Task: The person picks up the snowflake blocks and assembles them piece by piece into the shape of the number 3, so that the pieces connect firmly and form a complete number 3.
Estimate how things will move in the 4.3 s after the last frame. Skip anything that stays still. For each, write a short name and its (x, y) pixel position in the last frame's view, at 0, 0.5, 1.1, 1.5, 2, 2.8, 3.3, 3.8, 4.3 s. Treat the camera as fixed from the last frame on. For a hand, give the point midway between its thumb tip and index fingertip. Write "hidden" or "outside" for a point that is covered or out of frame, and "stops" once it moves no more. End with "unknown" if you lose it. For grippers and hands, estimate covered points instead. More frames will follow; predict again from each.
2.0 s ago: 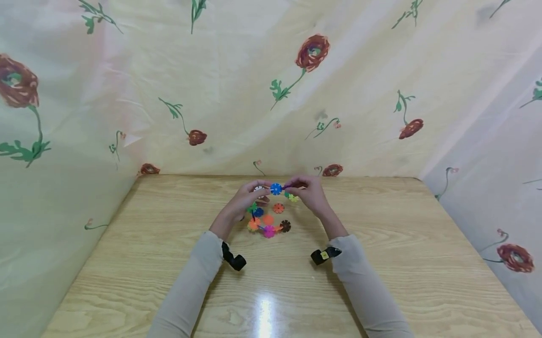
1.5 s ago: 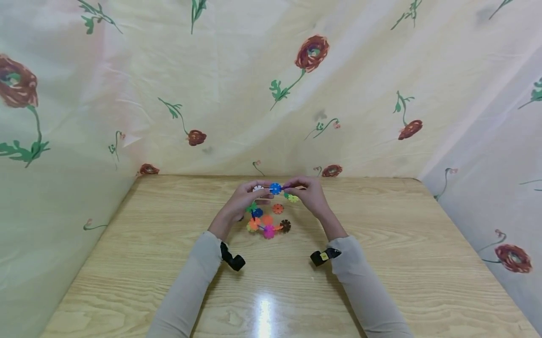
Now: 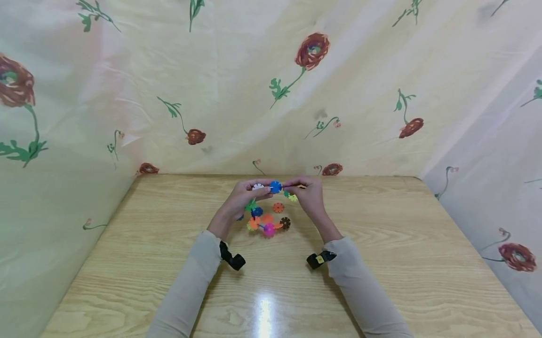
orange snowflake block: (278, 207) (278, 207) (278, 207) (278, 207) (277, 208) (285, 201) (288, 189) stops
right hand: (292, 185) (291, 185) (289, 186) (292, 197) (286, 207) (292, 199) (298, 188) stops

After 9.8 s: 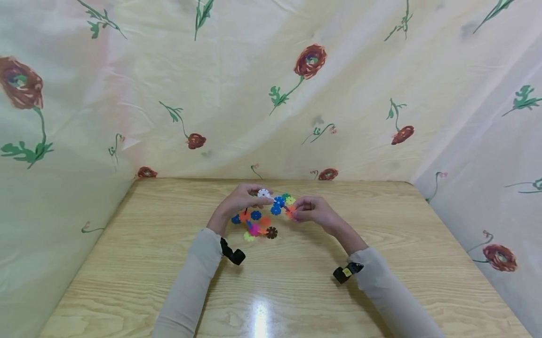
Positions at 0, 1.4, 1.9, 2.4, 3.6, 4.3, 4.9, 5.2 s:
multicolored snowflake block chain: (249, 208) (250, 197) (247, 190) (244, 191) (252, 179) (254, 182) stops
purple snowflake block: (285, 207) (283, 205) (279, 207) (275, 211) (270, 211) stops
orange snowflake block: (291, 212) (287, 212) (283, 215) (278, 218) (269, 219) stops
blue snowflake block: (275, 210) (275, 210) (275, 210) (275, 210) (276, 210) (279, 193) (277, 197) (276, 200)
left hand: (280, 197) (268, 179) (276, 198) (277, 202) stops
right hand: (302, 212) (298, 211) (293, 214) (289, 219) (284, 211) (288, 192) (286, 195) (285, 198)

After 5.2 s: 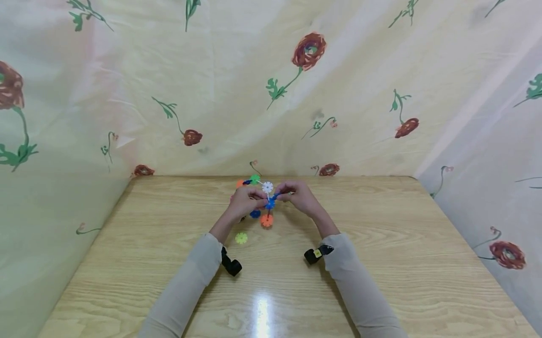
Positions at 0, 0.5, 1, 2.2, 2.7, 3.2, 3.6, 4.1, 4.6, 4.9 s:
yellow snowflake block: (291, 198) (291, 198) (291, 198) (291, 198) (291, 198) (290, 196) (288, 193) (280, 187) stops
right hand: (285, 196) (284, 195) (281, 193) (293, 186) (300, 194) (299, 198) (298, 191) (291, 185) (288, 187) (287, 187)

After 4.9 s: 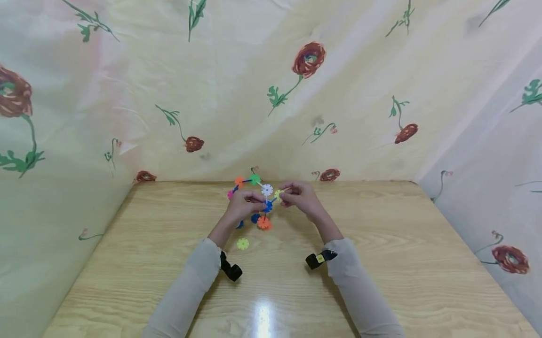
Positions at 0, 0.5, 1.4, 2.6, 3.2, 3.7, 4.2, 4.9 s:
right hand: (288, 192) (287, 192) (285, 193) (289, 189) (297, 188) (296, 198) stops

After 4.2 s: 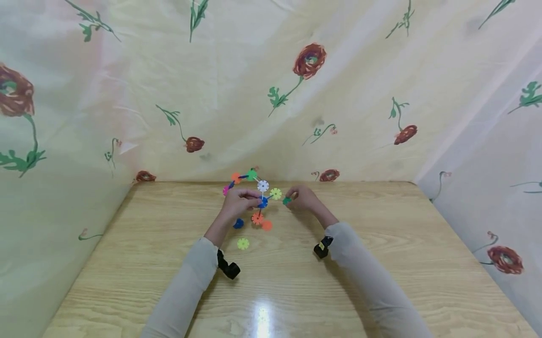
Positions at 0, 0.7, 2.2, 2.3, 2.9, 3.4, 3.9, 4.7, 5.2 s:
multicolored snowflake block chain: (252, 175) (252, 175) (254, 176) (254, 176) (254, 174) (256, 184) (253, 189) (244, 208) (240, 215)
purple snowflake block: (260, 210) (259, 211) (259, 211) (259, 211) (258, 210) (269, 215) (268, 220) (256, 231) (257, 236)
orange snowflake block: (257, 219) (257, 219) (255, 219) (255, 219) (255, 217) (267, 224) (268, 228) (257, 240) (258, 244)
blue snowflake block: (269, 197) (269, 198) (269, 198) (269, 198) (268, 198) (275, 199) (273, 204) (258, 214) (257, 219)
yellow snowflake block: (275, 193) (275, 194) (276, 194) (276, 194) (275, 194) (280, 193) (278, 197) (263, 207) (263, 211)
green snowflake block: (287, 201) (288, 199) (284, 190) (284, 190) (284, 191) (287, 188) (285, 192) (268, 200) (265, 203)
right hand: (296, 202) (297, 199) (293, 190) (293, 190) (293, 190) (295, 187) (293, 191) (276, 200) (274, 202)

